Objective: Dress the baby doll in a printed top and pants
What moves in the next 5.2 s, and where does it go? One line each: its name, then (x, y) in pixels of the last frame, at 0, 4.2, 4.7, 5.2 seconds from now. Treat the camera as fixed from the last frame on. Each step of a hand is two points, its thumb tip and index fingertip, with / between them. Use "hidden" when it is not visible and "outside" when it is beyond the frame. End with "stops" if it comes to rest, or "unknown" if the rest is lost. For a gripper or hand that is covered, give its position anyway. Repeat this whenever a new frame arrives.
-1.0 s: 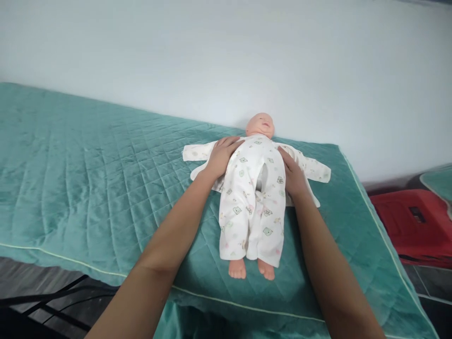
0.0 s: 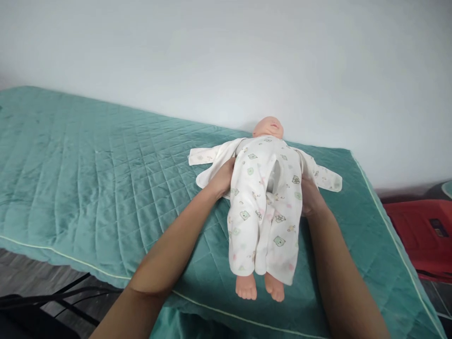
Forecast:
white printed baby pants: (266, 203) (262, 211) stops
left hand: (247, 165)/(251, 161) (242, 163)/(242, 166) (245, 166)/(246, 162) (240, 161)/(245, 160)
right hand: (287, 172)/(279, 171) (283, 174)/(284, 180) (285, 173)/(281, 168) (285, 172)/(283, 169)

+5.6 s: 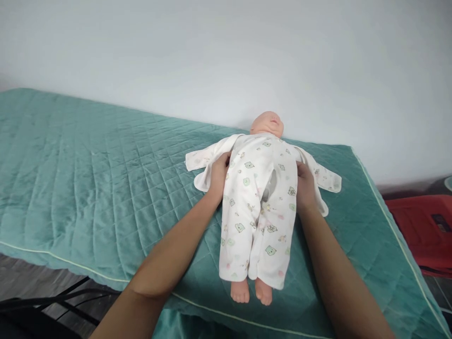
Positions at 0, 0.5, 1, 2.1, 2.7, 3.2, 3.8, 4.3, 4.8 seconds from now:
left hand: (234, 161)/(240, 156) (239, 146)/(241, 145) (239, 154)/(240, 156) (243, 140)/(240, 147) (242, 140)/(242, 145) (234, 154)/(242, 146) (218, 240)/(224, 237) (229, 270)/(239, 264) (228, 281)/(233, 281)
right hand: (283, 167)/(285, 164) (291, 157)/(287, 157) (279, 156)/(284, 162) (280, 145)/(281, 149) (283, 150)/(274, 145) (289, 170)/(288, 156) (261, 262)/(262, 249) (257, 270)/(250, 263) (253, 267)/(248, 262)

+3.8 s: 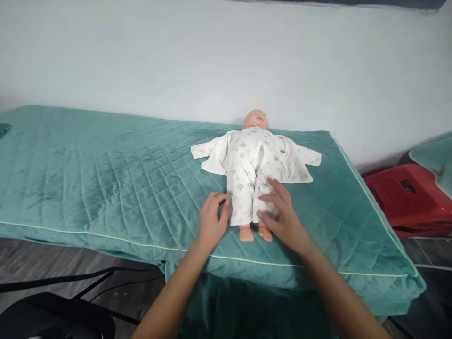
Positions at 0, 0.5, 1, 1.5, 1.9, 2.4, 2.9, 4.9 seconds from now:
white printed baby pants: (252, 179) (252, 182) (251, 184) (256, 192) (257, 183) (263, 190) (257, 185) (257, 185)
left hand: (226, 202)/(230, 200) (236, 224)/(244, 218) (237, 226)/(240, 225) (233, 231)/(237, 221) (254, 221)/(261, 216) (260, 231)/(260, 233) (226, 189)/(228, 175) (230, 182)/(237, 183)
right hand: (260, 212)/(259, 202) (257, 222)/(252, 218) (254, 218)/(250, 217) (275, 230)/(273, 218) (275, 223)/(271, 220) (284, 234)/(281, 235) (279, 194)/(273, 182) (263, 184)/(261, 173)

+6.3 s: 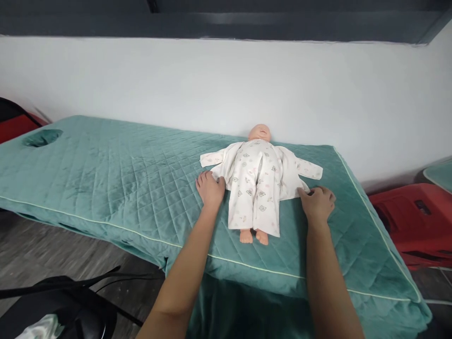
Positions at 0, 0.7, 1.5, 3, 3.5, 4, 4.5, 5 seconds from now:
left hand: (220, 178)/(214, 172) (219, 173)/(218, 178) (256, 166)/(255, 163) (244, 145)/(244, 146) (245, 144)/(246, 145) (258, 138)/(259, 139) (255, 140)/(258, 139) (254, 141)/(257, 138)
right hand: (301, 190)/(307, 193) (268, 193)/(266, 194) (274, 170)/(274, 169) (268, 139)/(266, 138) (264, 144)/(261, 142) (265, 144)/(262, 141) (262, 138)/(258, 138) (258, 142)/(257, 140)

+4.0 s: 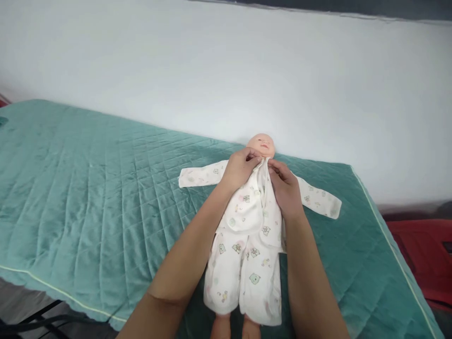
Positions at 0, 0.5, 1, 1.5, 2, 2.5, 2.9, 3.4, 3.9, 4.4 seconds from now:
left hand: (261, 158)/(262, 160) (257, 161)/(261, 159) (256, 161)/(260, 157) (257, 165)/(262, 157) (252, 163)/(258, 158) (252, 162)/(262, 162) (250, 161)/(262, 161) (250, 174)/(257, 171) (256, 180)/(259, 177) (257, 177)/(258, 181)
right hand: (271, 170)/(266, 164) (267, 159)/(261, 158) (260, 164)/(260, 160) (258, 167)/(261, 163) (259, 167)/(261, 163) (266, 166)/(262, 165) (266, 172)/(258, 166) (262, 182)/(263, 177) (261, 186)/(263, 183) (264, 183)/(263, 179)

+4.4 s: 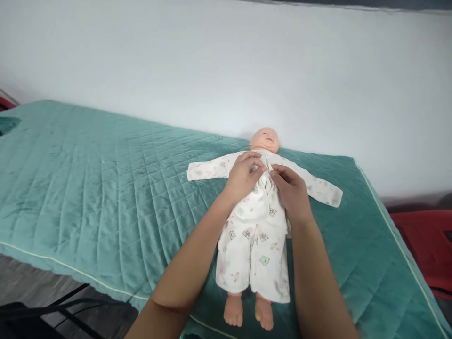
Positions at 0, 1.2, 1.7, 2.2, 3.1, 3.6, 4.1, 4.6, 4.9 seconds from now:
left hand: (263, 168)/(264, 171) (263, 167)/(264, 173) (260, 166)/(272, 153) (262, 166)/(270, 156) (258, 173)/(263, 171) (263, 189)/(263, 189) (268, 192)/(263, 195) (265, 188)/(264, 192) (263, 191)/(263, 191)
right hand: (271, 173)/(269, 169) (261, 177)/(267, 168) (266, 170)/(269, 159) (263, 167)/(265, 158) (262, 184)/(275, 190) (268, 190)/(278, 199) (273, 182)/(279, 196) (266, 183)/(269, 198) (269, 181)/(268, 196)

